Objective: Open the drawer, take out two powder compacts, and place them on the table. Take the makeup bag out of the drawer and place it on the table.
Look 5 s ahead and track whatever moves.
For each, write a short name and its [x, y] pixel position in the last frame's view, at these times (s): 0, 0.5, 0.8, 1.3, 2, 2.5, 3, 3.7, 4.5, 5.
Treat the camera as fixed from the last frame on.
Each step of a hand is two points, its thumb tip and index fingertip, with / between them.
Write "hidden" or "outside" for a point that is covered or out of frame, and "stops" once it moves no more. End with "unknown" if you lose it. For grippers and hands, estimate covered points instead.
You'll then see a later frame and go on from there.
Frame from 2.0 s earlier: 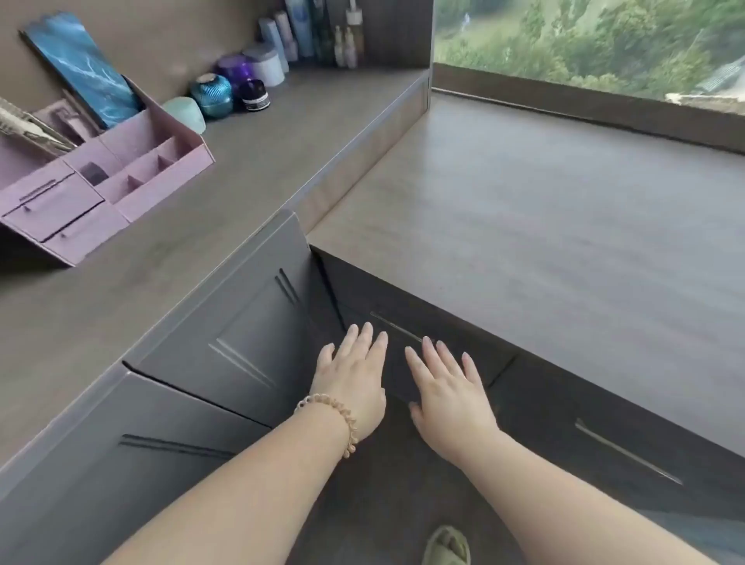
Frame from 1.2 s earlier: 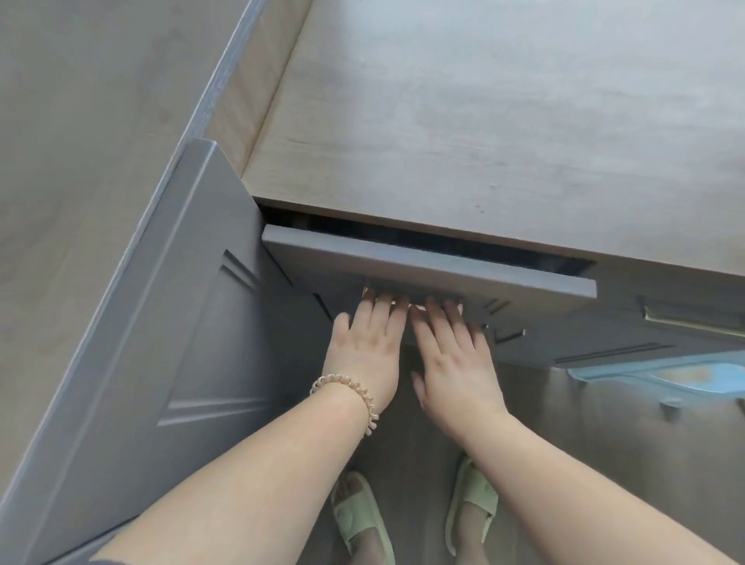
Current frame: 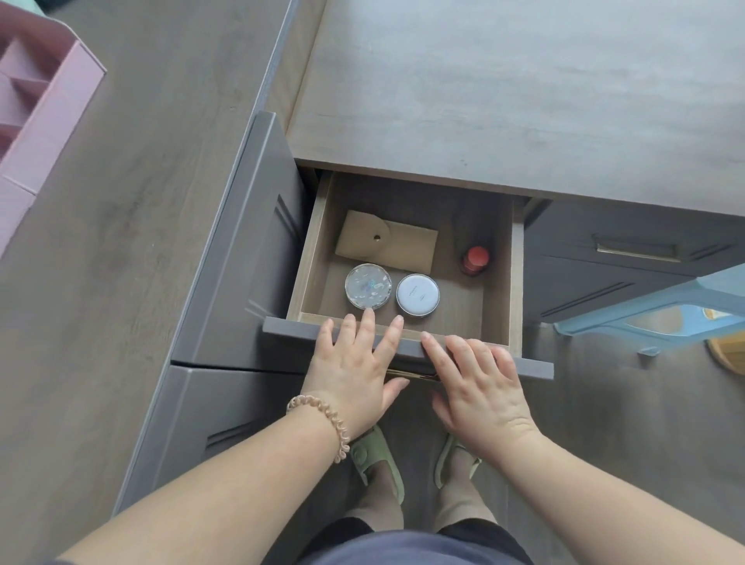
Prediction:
glittery round powder compact: [368, 285] [374, 287] [377, 287] [382, 288] outside outside outside outside stops
smooth silver powder compact: [418, 295] [418, 295] [418, 295] [425, 286] outside outside outside outside stops
left hand: [409, 373]/[401, 309] [397, 298]/[391, 242] [372, 306]/[380, 261] [390, 307]/[385, 261] outside outside outside outside [427, 273]/[395, 233] [391, 294]/[376, 251]
right hand: [439, 393]/[432, 335] [427, 319]/[417, 272] [410, 326]/[388, 277] [430, 308]/[408, 263] outside outside outside outside [463, 262]/[438, 234] [420, 259]/[393, 235]

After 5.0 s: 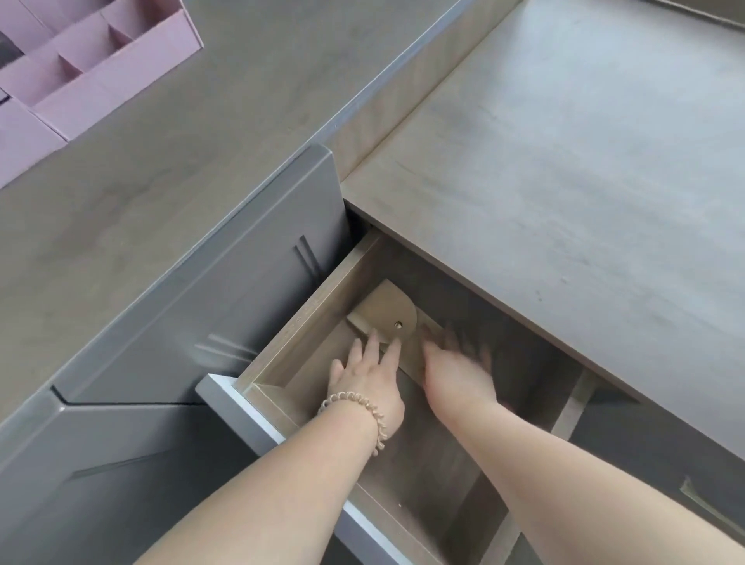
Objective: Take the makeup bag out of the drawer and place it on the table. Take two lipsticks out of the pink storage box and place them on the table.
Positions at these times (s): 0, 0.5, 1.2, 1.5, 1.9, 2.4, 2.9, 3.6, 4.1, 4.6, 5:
beige makeup pouch: [407, 334] [398, 352] outside outside outside outside outside stops
left hand: [384, 390]/[395, 332] [398, 366]/[370, 312] outside outside outside outside outside unknown
right hand: [439, 367]/[425, 322] [424, 374]/[409, 357] outside unknown

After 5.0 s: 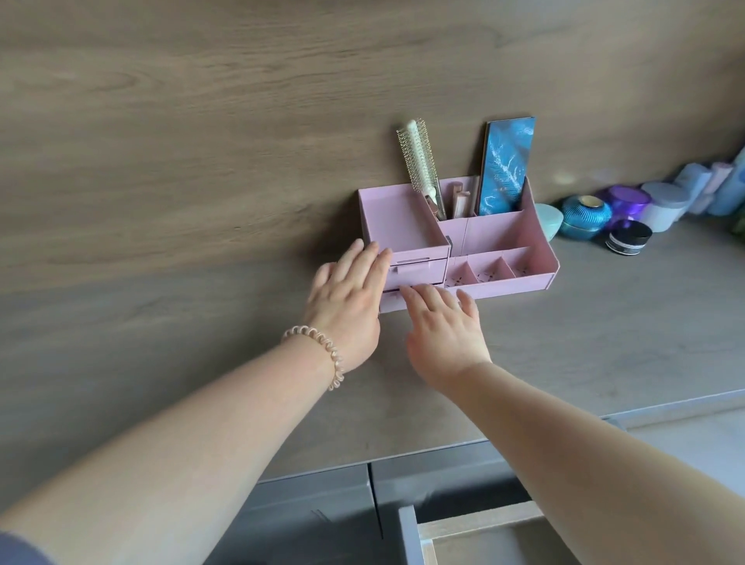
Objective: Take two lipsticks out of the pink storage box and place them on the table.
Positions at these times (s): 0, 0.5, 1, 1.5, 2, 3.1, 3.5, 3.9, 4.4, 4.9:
small pink organizer drawer: [402, 299] [405, 300] [409, 318] [415, 334] [422, 342] stops
slim pink and white lipstick: hidden hidden [386, 306] [386, 306] [395, 333] [676, 371] hidden hidden hidden hidden
black square lipstick: hidden hidden [401, 301] [401, 301] [415, 313] outside hidden hidden hidden hidden
black square lipstick cap: hidden hidden [405, 297] [405, 297] [415, 309] outside hidden hidden hidden hidden
left hand: [367, 309]/[381, 252] [363, 306]/[385, 246] [380, 304]/[386, 244] [392, 314]/[386, 244] [405, 339]/[386, 329] [700, 407]/[690, 328] unknown
right hand: [414, 331]/[405, 286] [418, 316]/[407, 301] [444, 352]/[424, 340] [436, 376]/[430, 373] [432, 329]/[437, 313] outside unknown

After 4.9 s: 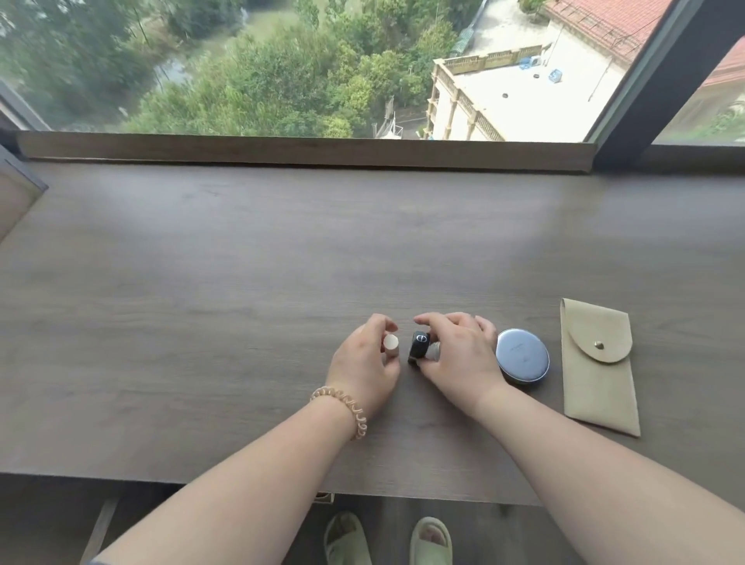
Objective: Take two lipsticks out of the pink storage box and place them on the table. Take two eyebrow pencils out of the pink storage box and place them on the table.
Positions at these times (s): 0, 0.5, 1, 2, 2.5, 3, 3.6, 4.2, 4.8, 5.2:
left hand: [394, 353]/[395, 328] [391, 359]/[369, 311] outside unknown
right hand: [420, 350]/[414, 316] [411, 361]/[411, 309] [42, 478]/[6, 419] outside outside outside outside outside outside unknown

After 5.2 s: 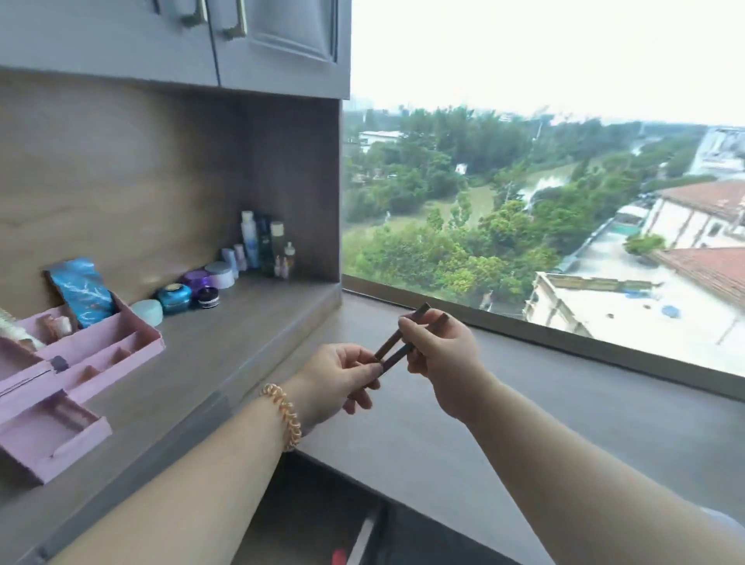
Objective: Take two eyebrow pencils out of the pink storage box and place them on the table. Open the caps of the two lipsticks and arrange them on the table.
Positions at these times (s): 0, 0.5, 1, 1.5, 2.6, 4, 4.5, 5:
black square lipstick: hidden hidden [637, 499] [637, 499] [637, 499] [643, 497] [729, 467] outside
black square lipstick cap: hidden hidden [640, 494] [640, 494] [640, 494] [648, 491] [737, 460] outside
pair of brown eyebrow pencils: [406, 340] outside outside outside outside outside stops
left hand: [377, 369]/[383, 373] outside outside outside outside [610, 483]/[601, 454] [744, 478]/[741, 467] outside
right hand: [398, 323]/[407, 327] outside outside outside outside [647, 491]/[649, 482] [730, 468]/[736, 461] outside

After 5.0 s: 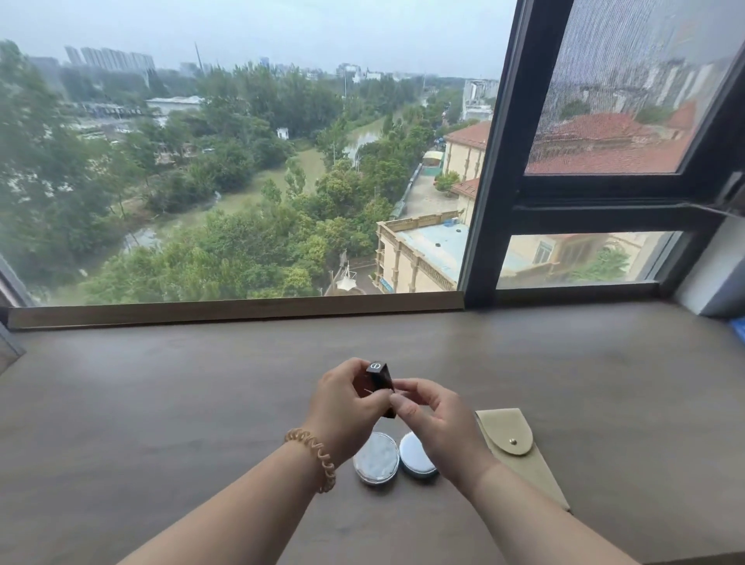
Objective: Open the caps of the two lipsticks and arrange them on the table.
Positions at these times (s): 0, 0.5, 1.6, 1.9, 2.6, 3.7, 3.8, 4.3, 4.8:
black square lipstick: [383, 390] [399, 368] [440, 403] [412, 393] [382, 413] [377, 427] [375, 433] [368, 445] [344, 461]
black square lipstick cap: [380, 376] [395, 355] [293, 290] [380, 395] [352, 404] [349, 423] [347, 431] [283, 448] [321, 475]
left hand: [391, 394]/[386, 387] [412, 370]/[399, 365] [308, 290]/[317, 291] [428, 399]/[410, 386] [391, 400]/[382, 397] [383, 419]/[379, 417] [382, 429]/[377, 425] [298, 452]/[299, 450] [324, 476]/[318, 471]
right hand: [390, 400]/[385, 388] [396, 390]/[399, 385] [433, 418]/[436, 414] [401, 399]/[402, 398] [375, 423]/[377, 408] [365, 444]/[362, 442] [365, 454]/[358, 449] [360, 463]/[364, 451] [339, 457]/[343, 450]

